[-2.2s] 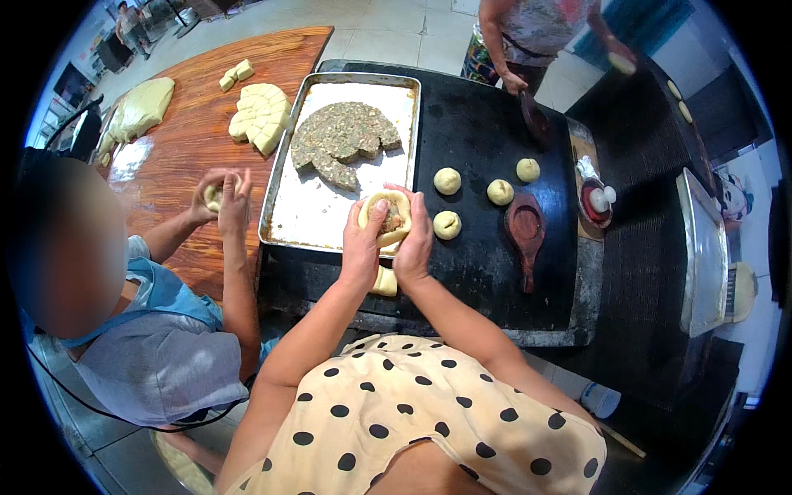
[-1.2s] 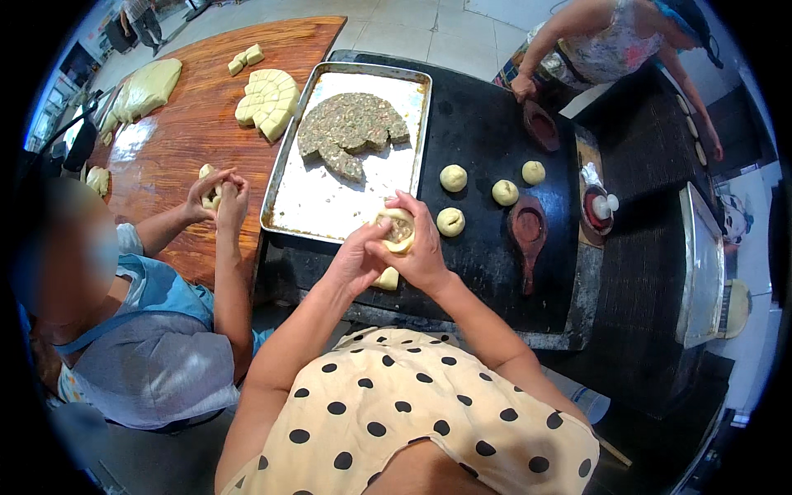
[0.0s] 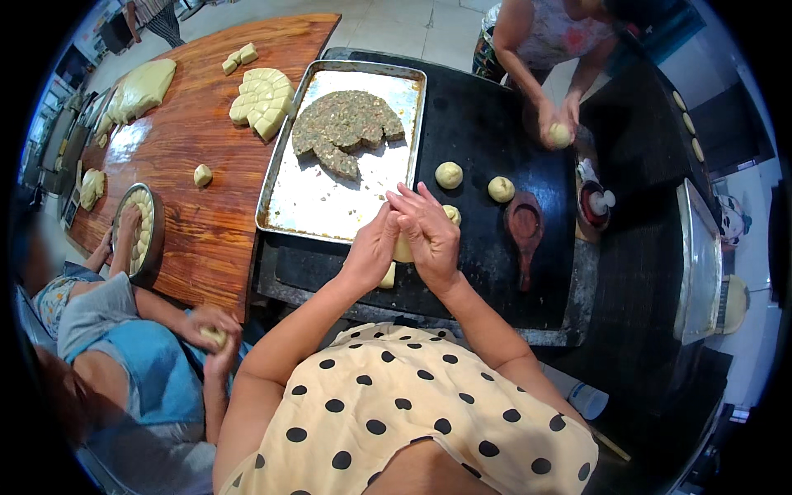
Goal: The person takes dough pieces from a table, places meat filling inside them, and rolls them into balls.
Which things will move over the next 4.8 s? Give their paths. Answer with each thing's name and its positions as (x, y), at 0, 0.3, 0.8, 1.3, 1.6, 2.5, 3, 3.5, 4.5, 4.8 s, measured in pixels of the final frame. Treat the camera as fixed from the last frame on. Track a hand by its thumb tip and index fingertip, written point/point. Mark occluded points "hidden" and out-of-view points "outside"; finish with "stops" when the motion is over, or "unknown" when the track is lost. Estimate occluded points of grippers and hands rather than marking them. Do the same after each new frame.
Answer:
filled dough ball: (403, 241) (401, 239) (396, 240) (319, 231) (291, 239) (330, 248) (319, 273) (472, 228) (490, 256) (490, 256)
pale dough piece: hidden hidden hidden hidden hidden (388, 273) (388, 273) (388, 273) (381, 274) (370, 293)
pair of joined dough pieces: (387, 275) (387, 275) (387, 275) (387, 275) (387, 275) (387, 275) (387, 275) (387, 275) (387, 275) (367, 286)
left hand: (397, 216)/(404, 198) (366, 203)/(403, 185) (367, 191)/(411, 190) (285, 187)/(330, 179) (276, 198)/(315, 204) (332, 207)/(359, 218) (329, 246)/(341, 251) (332, 279)/(338, 264) (318, 240)/(320, 243) (341, 287)/(353, 271)
right hand: (390, 227)/(395, 194) (379, 257)/(400, 196) (380, 241)/(387, 222) (326, 210)/(322, 186) (258, 234)/(279, 184) (322, 226)/(320, 214) (316, 250)/(311, 248) (476, 225)/(479, 220) (388, 294)/(391, 266) (372, 308)/(383, 291)

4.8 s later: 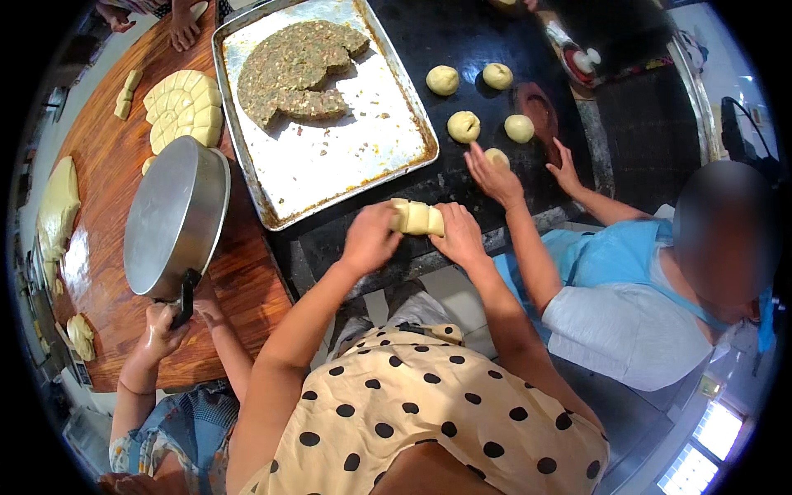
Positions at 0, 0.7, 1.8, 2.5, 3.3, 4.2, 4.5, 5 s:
pale dough piece: (436, 220) hidden (421, 230) (450, 224) (446, 224) (373, 253) (335, 233) (307, 261)
pair of joined dough pieces: (410, 217) (360, 235) (351, 239) stops
left hand: (396, 233)/(398, 209) (361, 245)/(359, 212) (373, 269)/(372, 249) (368, 289)/(370, 270) (377, 300)/(377, 283) (379, 261)/(379, 232) (333, 243)/(339, 227) (302, 266)/(314, 253)
right hand: (436, 235)/(439, 211) (424, 206)/(445, 190) (421, 188)/(447, 168) (396, 214)/(413, 185) (392, 193)/(417, 167) (388, 251)/(388, 238) (361, 148)/(366, 122) (332, 128)/(333, 94)

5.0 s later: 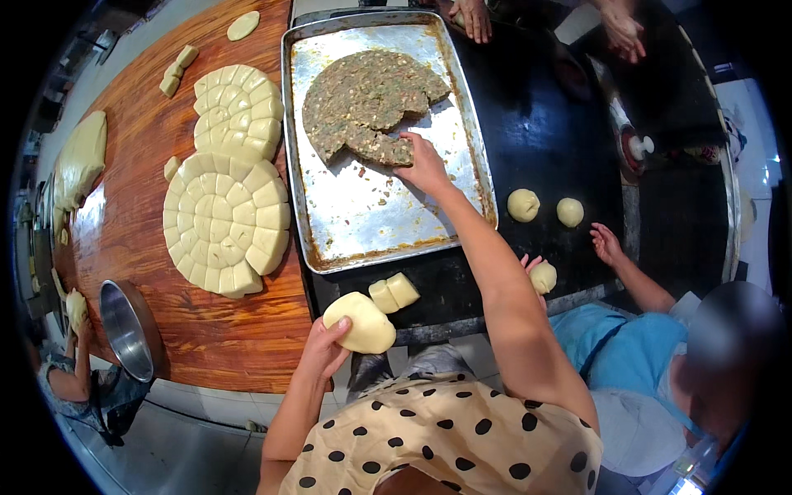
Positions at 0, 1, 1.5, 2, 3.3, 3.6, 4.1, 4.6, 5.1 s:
pale dough piece: (360, 323) (365, 255) (403, 286) (398, 290) (378, 290) (371, 290) (361, 287) (359, 304) (384, 265)
chunk of meat filling: (398, 152) (374, 260) (402, 295) (407, 308) (388, 308) (380, 310) hidden hidden hidden
left hand: (348, 320)/(359, 304) (367, 247)/(375, 228) (390, 281)/(393, 252) (395, 288)/(396, 261) (347, 265)/(376, 249) (353, 262)/(377, 255) (333, 254)/(371, 252) (365, 233)/(372, 256) (360, 252)/(369, 239)
right hand: (395, 171)/(404, 136) (389, 269)/(383, 233) (442, 247)/(403, 239) (420, 258)/(396, 251) (392, 271)/(393, 243) (383, 269)/(377, 252) (389, 279)/(369, 260) (382, 258)/(375, 262) (378, 260)/(377, 242)

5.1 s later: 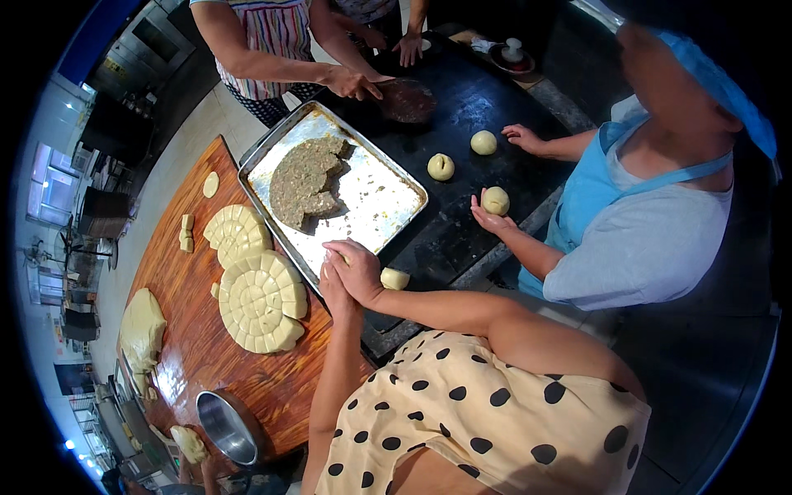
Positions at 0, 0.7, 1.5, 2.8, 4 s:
pale dough piece: (345, 261) (348, 258) (351, 253) (334, 257) (365, 261)
left hand: (327, 262)/(338, 256) (325, 251)/(339, 242) (332, 243)/(347, 236) (333, 257)/(332, 237) (339, 278)/(341, 238)
right hand: (328, 255)/(325, 247) (334, 242)/(329, 233) (340, 231)/(333, 235) (337, 281)/(318, 229) (347, 277)/(336, 255)

